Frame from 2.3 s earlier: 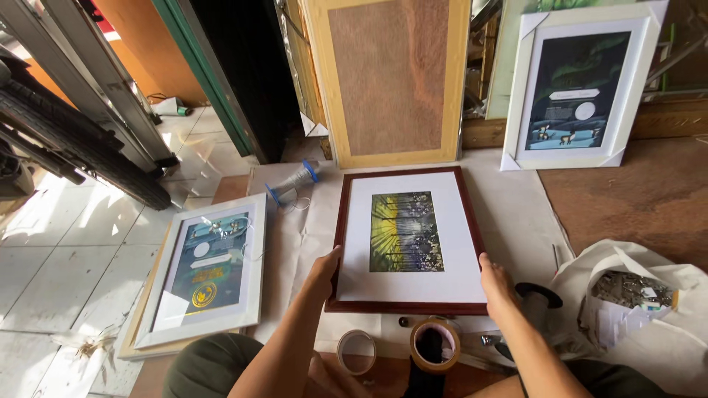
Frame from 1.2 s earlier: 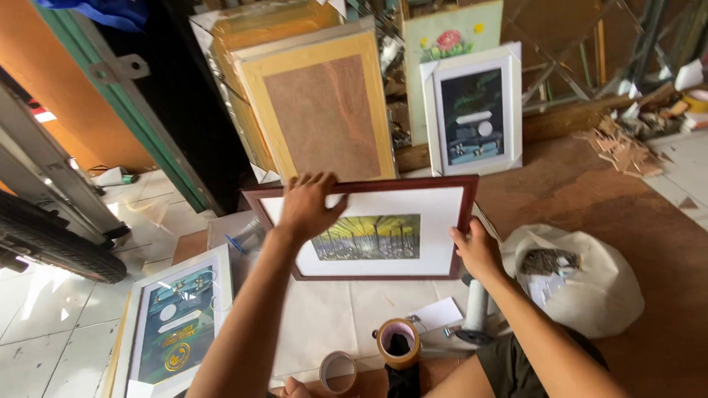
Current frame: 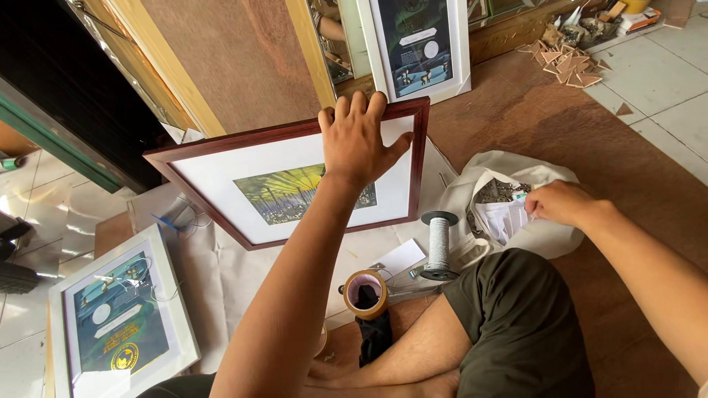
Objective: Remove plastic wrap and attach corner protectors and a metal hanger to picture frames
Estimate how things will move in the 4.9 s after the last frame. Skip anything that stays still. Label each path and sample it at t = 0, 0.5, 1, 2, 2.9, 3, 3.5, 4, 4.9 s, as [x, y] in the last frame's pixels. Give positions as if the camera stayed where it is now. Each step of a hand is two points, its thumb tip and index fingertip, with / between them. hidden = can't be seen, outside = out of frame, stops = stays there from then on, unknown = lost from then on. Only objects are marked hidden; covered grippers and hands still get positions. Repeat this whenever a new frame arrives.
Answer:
dark red framed forest picture: [301, 182] [299, 185] [298, 186] [299, 185] [322, 176] [327, 177] [332, 174] [329, 173] [313, 188]
left hand: [409, 134]/[376, 112] [412, 134]/[378, 110] [411, 135]/[378, 111] [412, 135]/[380, 108] [408, 136]/[386, 116] [417, 131]/[389, 121] [419, 121]/[400, 108] [421, 118]/[402, 109] [425, 116]/[413, 107]
right hand: [538, 214]/[532, 216] [512, 241]/[537, 220] [524, 215]/[524, 214] [553, 184]/[545, 189] [441, 113]/[445, 99] [442, 120]/[446, 104] [438, 122]/[453, 112] [441, 133]/[443, 108] [434, 186]/[432, 203]

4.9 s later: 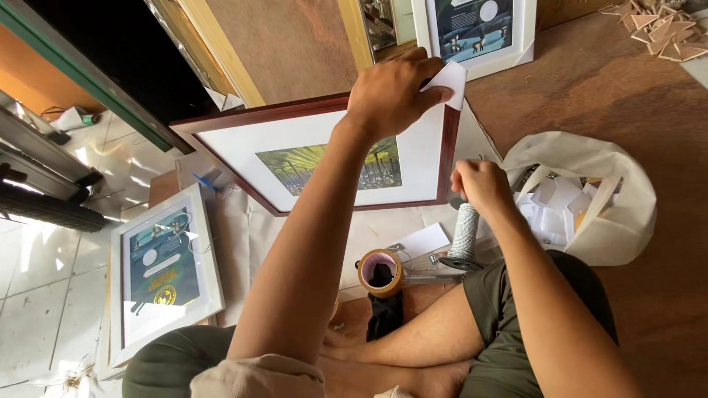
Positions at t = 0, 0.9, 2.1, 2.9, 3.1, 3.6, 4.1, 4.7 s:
dark red framed forest picture: [323, 160] [317, 157] [313, 158] [310, 159] [311, 167] [298, 222] [296, 248] [280, 227]
metal stapler with blue tips: [440, 258] [440, 258] [440, 258] [472, 192] [517, 155] [458, 198] [438, 247] [435, 216]
white paper corner protector: [448, 83] [450, 82] [449, 81] [442, 82] [447, 98] [435, 214] [428, 274] [419, 238]
black spool of white cord: [465, 234] [465, 234] [446, 228] [386, 254] stops
left hand: [449, 88]/[439, 76] [449, 87]/[439, 73] [446, 88]/[434, 78] [439, 93]/[432, 81] [445, 109]/[434, 94] [424, 231]/[425, 219] [414, 267]/[418, 259] [409, 240]/[408, 229]
right hand: [460, 168]/[454, 187] [381, 264]/[382, 262] [489, 244]/[494, 244] [489, 198]/[480, 185] [520, 170]/[545, 139] [458, 204]/[444, 177] [445, 271]/[421, 225] [432, 240]/[419, 208]

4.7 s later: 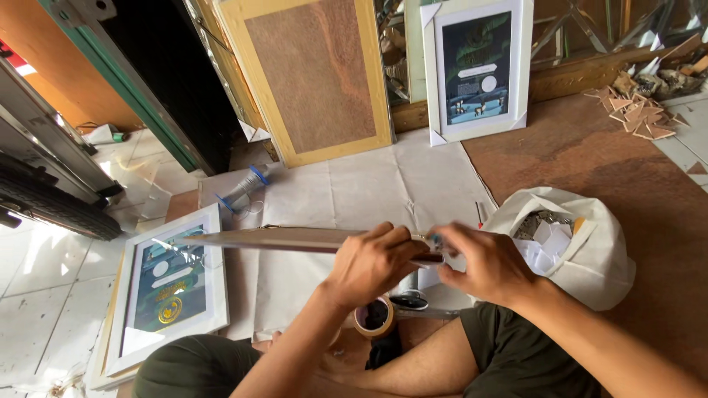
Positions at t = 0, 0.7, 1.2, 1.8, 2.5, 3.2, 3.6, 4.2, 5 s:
dark red framed forest picture: [310, 240] [322, 183] [331, 186] [308, 197] [303, 235] [303, 209] [317, 192] [337, 152] [358, 165]
metal stapler with blue tips: [440, 245] [467, 147] [445, 149] [457, 157] [417, 252] [432, 205] [445, 176] [482, 168] [574, 259]
white paper corner protector: [427, 260] [427, 149] [423, 144] [429, 179] [423, 265] [418, 221] [412, 168] [440, 202] [436, 223]
left hand: [418, 261]/[418, 252] [423, 149]/[412, 144] [427, 140]/[422, 135] [420, 177]/[419, 165] [416, 269]/[404, 252] [411, 227]/[400, 213] [240, 162]/[215, 172] [441, 108]/[389, 51] [454, 152]/[440, 96]
right hand: [436, 265]/[427, 236] [432, 145]/[443, 147] [427, 151]/[426, 125] [429, 193]/[440, 136] [423, 269]/[403, 243] [411, 232]/[412, 203] [424, 159]/[427, 160] [465, 163]/[467, 151] [536, 262]/[537, 250]

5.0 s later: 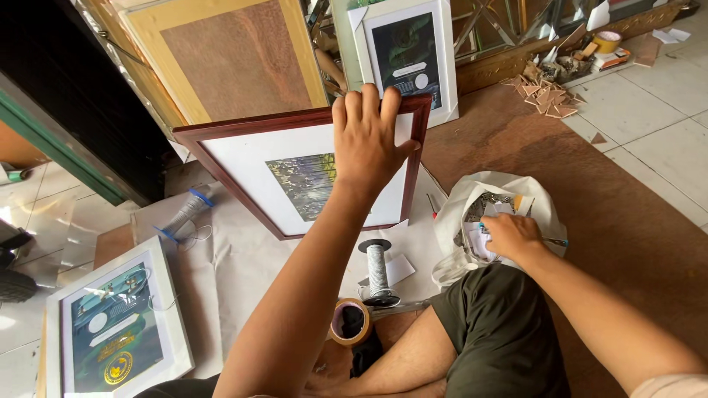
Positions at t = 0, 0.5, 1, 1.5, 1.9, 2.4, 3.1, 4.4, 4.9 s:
dark red framed forest picture: [315, 177] [313, 178] [313, 175] [327, 173] [340, 169] [347, 166] [344, 158] [335, 173] [334, 176]
metal stapler with blue tips: [520, 234] [502, 208] [522, 197] [498, 140] [449, 146] [454, 145] [441, 216] [446, 157] [456, 141]
white paper corner protector: [402, 224] [396, 225] [396, 224] [413, 222] [433, 218] [438, 215] [433, 208] [428, 220] [426, 223]
white paper corner protector: hidden hidden [503, 218] [449, 120] [421, 102] [417, 111] [440, 180] [424, 103] [425, 100]
left hand: [407, 152]/[389, 101] [407, 150]/[389, 101] [407, 148]/[387, 101] [401, 49]/[386, 106] [430, 121]/[412, 91] [399, 117]/[412, 79] [439, 52]/[401, 89] [438, 120]/[420, 94] [424, 108]/[416, 93]
right hand: [489, 242]/[488, 230] [503, 232]/[501, 230] [513, 213]/[523, 217] [460, 133]/[479, 97] [428, 115]/[439, 110] [433, 117]/[441, 114] [449, 188]/[455, 186] [437, 117]/[447, 119] [438, 117]/[450, 114]

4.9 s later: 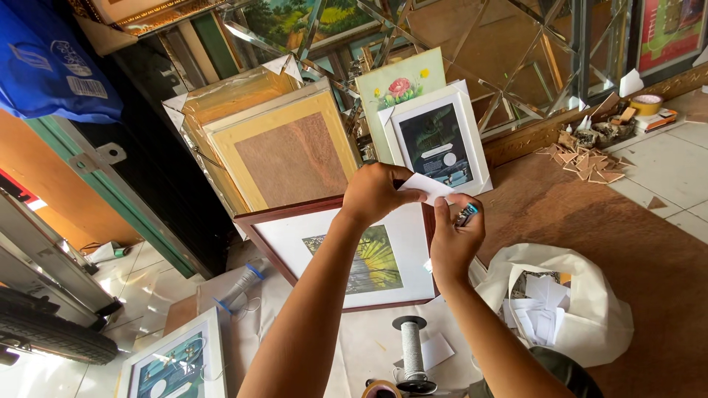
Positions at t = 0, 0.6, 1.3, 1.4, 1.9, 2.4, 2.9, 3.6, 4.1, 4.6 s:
dark red framed forest picture: [348, 256] [344, 259] [324, 310] [312, 320] [314, 365] [326, 375] [305, 370] [322, 282] [337, 271] [325, 277]
metal stapler with blue tips: [460, 221] [444, 211] [506, 292] [503, 274] [444, 360] [449, 396] [450, 355] [451, 225] [441, 215] [421, 228]
white paper corner protector: [435, 301] [433, 304] hidden hidden hidden hidden hidden [405, 328] [418, 323] [408, 332]
white paper corner protector: [426, 188] [417, 185] [436, 276] [434, 299] [439, 378] outside [426, 333] [410, 234] [411, 229] [402, 224]
left hand: [423, 197]/[417, 183] [425, 201]/[416, 186] [438, 285]/[432, 268] [434, 308]/[430, 291] [422, 382]/[420, 378] outside [411, 394]/[416, 381] [406, 236]/[393, 226] [417, 207]/[411, 207] [407, 224]/[400, 201]
right hand: [441, 201]/[452, 198] [430, 206]/[437, 187] [461, 265]/[464, 247] [471, 264]/[474, 248] [443, 389]/[425, 336] outside/[439, 371] [439, 393]/[425, 342] [415, 221]/[421, 216] [410, 207]/[423, 219] [404, 228]/[406, 212]

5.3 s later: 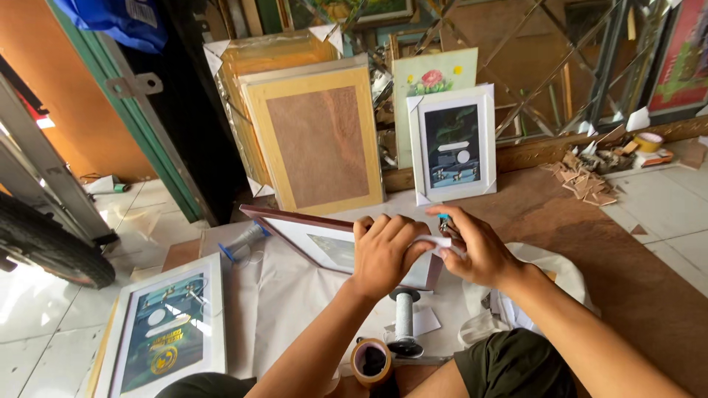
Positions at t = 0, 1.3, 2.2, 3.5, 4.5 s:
dark red framed forest picture: [337, 245] [323, 252] [373, 204] [344, 230] [343, 234]
metal stapler with blue tips: [448, 229] [450, 257] [507, 196] [511, 297] [525, 298]
white paper corner protector: [436, 242] [428, 267] hidden [425, 270] [419, 275]
left hand: [432, 246]/[424, 231] [421, 269]/[405, 257] [378, 154]/[343, 172] [417, 202]/[393, 189] [417, 203]/[392, 190]
right hand: [439, 251]/[428, 207] [425, 274]/[426, 249] [491, 191]/[492, 176] [512, 302]/[512, 302] [515, 308]/[517, 297]

